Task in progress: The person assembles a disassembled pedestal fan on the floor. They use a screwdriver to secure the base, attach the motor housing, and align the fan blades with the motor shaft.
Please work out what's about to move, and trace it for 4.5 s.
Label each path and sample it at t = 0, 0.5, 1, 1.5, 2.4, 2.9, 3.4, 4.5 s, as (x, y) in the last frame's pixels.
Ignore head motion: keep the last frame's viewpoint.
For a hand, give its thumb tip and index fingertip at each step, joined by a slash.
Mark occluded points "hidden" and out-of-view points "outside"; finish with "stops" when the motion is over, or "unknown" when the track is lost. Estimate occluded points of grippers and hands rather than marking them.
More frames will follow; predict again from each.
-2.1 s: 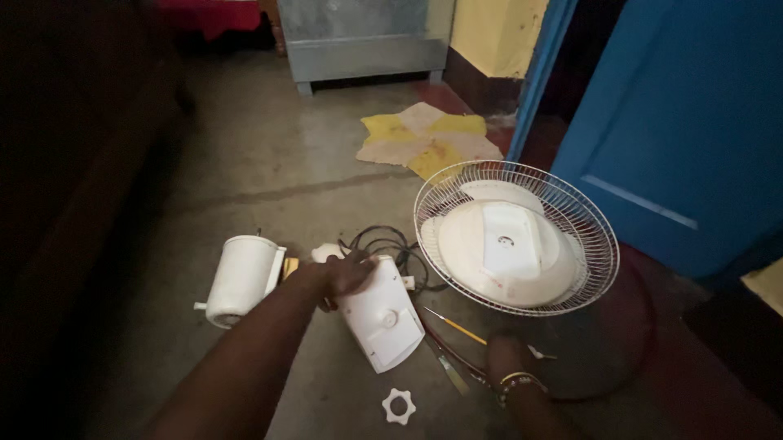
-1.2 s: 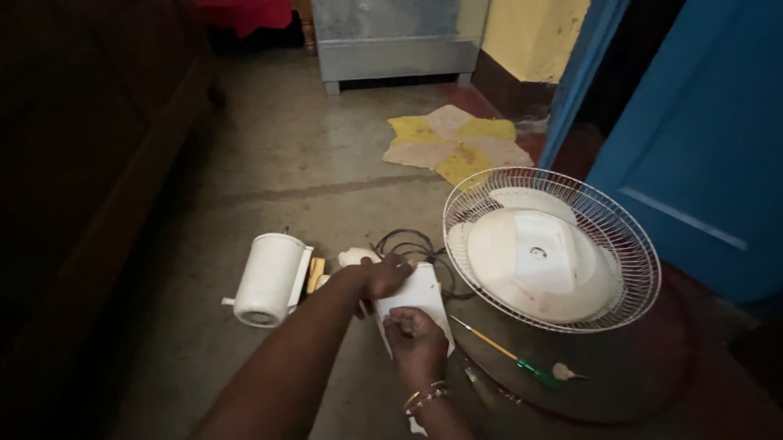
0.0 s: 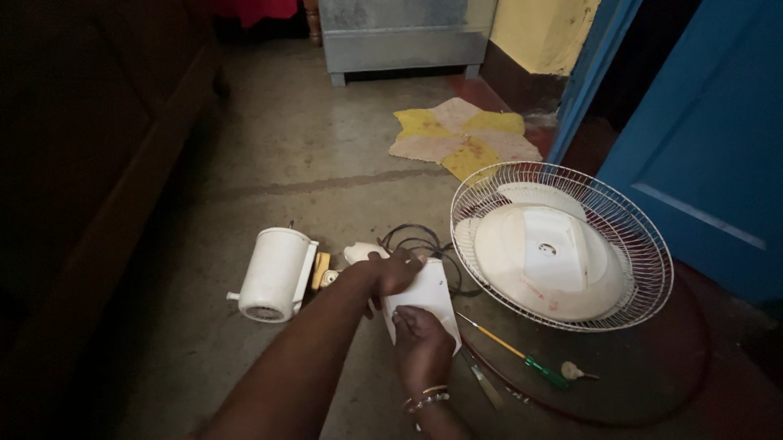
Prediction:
yellow and green screwdriver: (514, 352) (514, 352) (514, 352) (515, 345) (517, 334) (470, 360) stops
right hand: (397, 318)/(401, 310) (395, 317)/(401, 318) (395, 320)/(402, 312) (485, 338)/(489, 327) (536, 345)/(537, 339) (482, 364)/(491, 348) (478, 358)/(490, 346) (490, 366)/(502, 350)

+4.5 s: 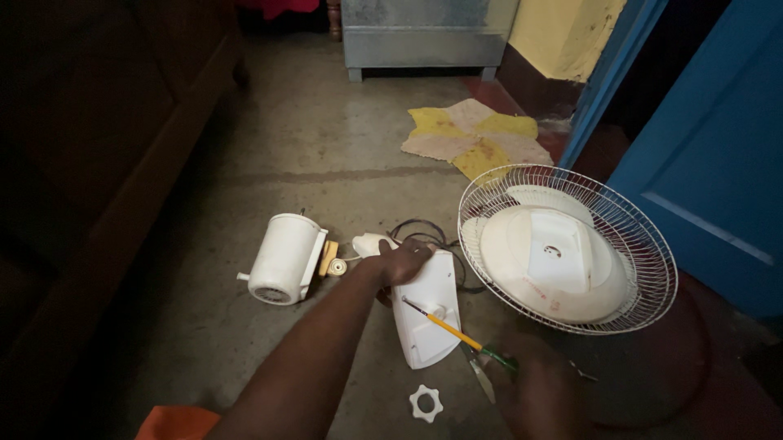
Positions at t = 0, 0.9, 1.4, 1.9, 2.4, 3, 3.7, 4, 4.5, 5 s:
yellow and green screwdriver: (469, 341) (458, 348) (454, 345) (455, 342) (452, 347) (453, 345) stops
right hand: (488, 361)/(501, 347) (476, 371)/(494, 359) (473, 387)/(484, 343) (477, 378)/(487, 348) (474, 374)/(485, 358) (480, 385)/(495, 370) (482, 372)/(498, 365) (483, 370)/(498, 369) (473, 382)/(491, 335) (484, 378)/(493, 358)

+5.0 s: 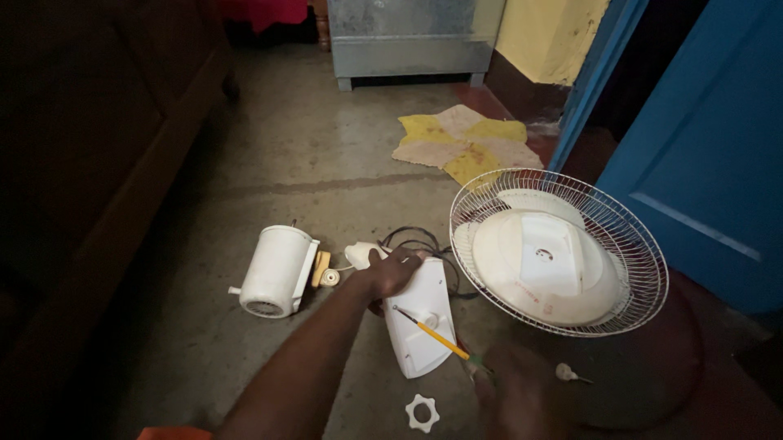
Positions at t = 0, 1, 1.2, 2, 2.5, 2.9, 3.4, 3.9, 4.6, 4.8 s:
right hand: (481, 384)/(490, 364) (474, 368)/(488, 354) (471, 375)/(477, 355) (472, 352)/(480, 342) (468, 351)/(478, 347) (478, 353)/(478, 348) (467, 368)/(468, 350) (468, 369)/(478, 352) (462, 361)/(476, 366) (459, 361)/(471, 330)

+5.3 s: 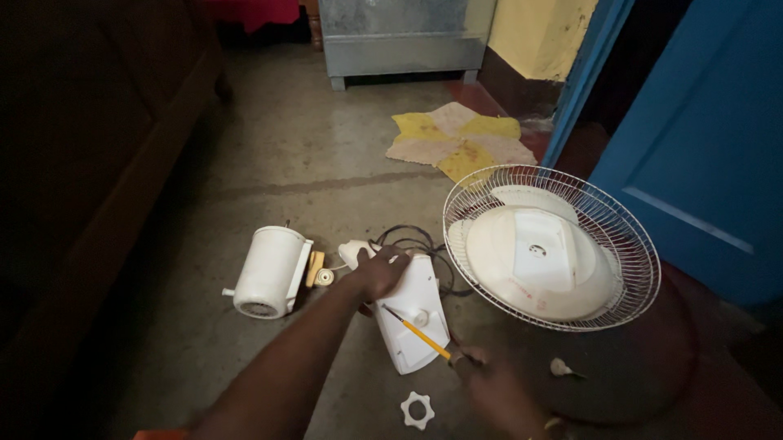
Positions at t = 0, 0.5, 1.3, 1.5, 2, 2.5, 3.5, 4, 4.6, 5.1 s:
yellow and green screwdriver: (437, 347) (436, 336) (429, 334) (426, 337) (443, 352) (418, 328) (311, 390) (308, 381) stops
white star-shaped lock nut: (417, 409) (417, 409) (417, 409) (417, 409) (417, 409) (417, 409) (417, 409) (417, 409) (423, 403) (431, 340)
black-handled cleaning brush: hidden hidden hidden hidden hidden hidden (472, 369) (471, 364) (496, 302) (487, 300)
left hand: (412, 261)/(411, 256) (420, 254)/(418, 252) (414, 259)/(415, 256) (416, 259)/(418, 251) (418, 260)/(421, 248) (367, 258)/(362, 249) (308, 357)/(295, 363) (385, 394)/(383, 371) (425, 413)/(426, 380) (407, 332)/(430, 332)
right hand: (454, 362)/(455, 356) (466, 372)/(446, 345) (456, 364)/(444, 341) (455, 367)/(441, 343) (463, 368)/(455, 365) (432, 343)/(423, 334) (479, 376)/(482, 370) (482, 381)/(483, 374) (482, 331)/(492, 332) (459, 321)/(452, 310)

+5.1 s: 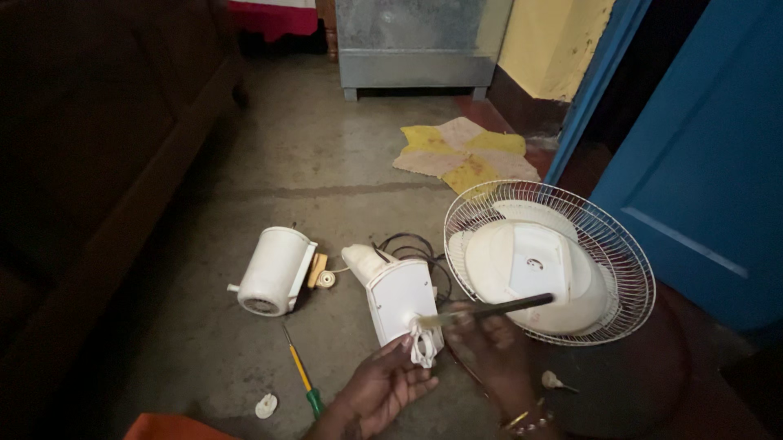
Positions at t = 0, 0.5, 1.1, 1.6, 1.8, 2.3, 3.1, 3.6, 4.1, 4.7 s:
white star-shaped lock nut: (425, 343) (420, 348) (421, 343) (421, 341) (419, 337) (421, 336) (419, 338) (414, 336) (418, 337) (372, 346)
black-handled cleaning brush: (483, 310) (456, 322) (454, 314) (465, 312) (437, 326) (463, 317) (447, 323) (492, 304) (467, 326) hidden
left hand: (403, 337)/(427, 338) (401, 341)/(425, 339) (403, 336)/(423, 338) (401, 331)/(419, 331) (400, 332)/(420, 329) (399, 322)/(421, 323) (395, 325)/(417, 333) (390, 323)/(412, 332) (393, 325)/(413, 332) (355, 338)/(375, 337)
right hand: (455, 329)/(449, 318) (447, 328)/(446, 333) (434, 332)/(429, 332) (445, 325)/(444, 329) (429, 339)/(425, 329) (443, 333)/(441, 330) (444, 331)/(448, 329) (475, 319)/(475, 322) (448, 336)/(447, 327) (437, 405)/(447, 406)

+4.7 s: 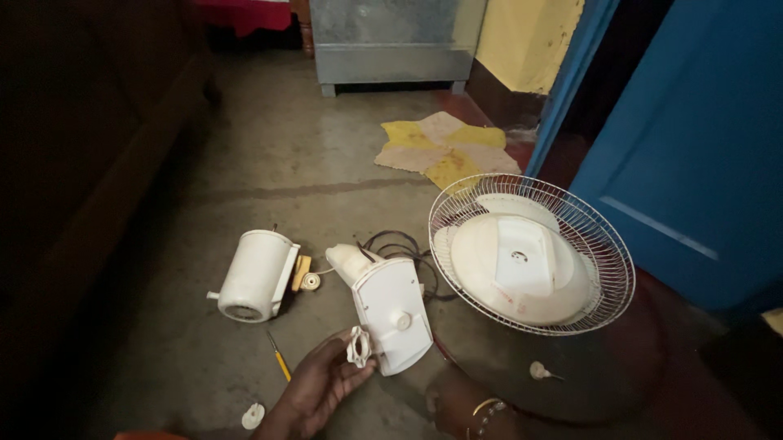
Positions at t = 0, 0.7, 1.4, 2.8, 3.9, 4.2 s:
white star-shaped lock nut: (360, 347) (352, 391) (354, 395) hidden hidden (334, 379)
white oval fan base: (519, 268) (519, 268) (523, 270) (435, 259) (436, 325) (439, 329)
left hand: (343, 339)/(362, 337) (359, 408)/(352, 376) (372, 397)/(357, 365) (386, 294)/(394, 256) (380, 353)/(381, 339) (388, 363)/(388, 348)
right hand: (428, 402)/(438, 402) (475, 320)/(484, 319) (460, 280)/(508, 248) (459, 260)/(465, 186) (406, 344)/(480, 290) (413, 353)/(479, 293)

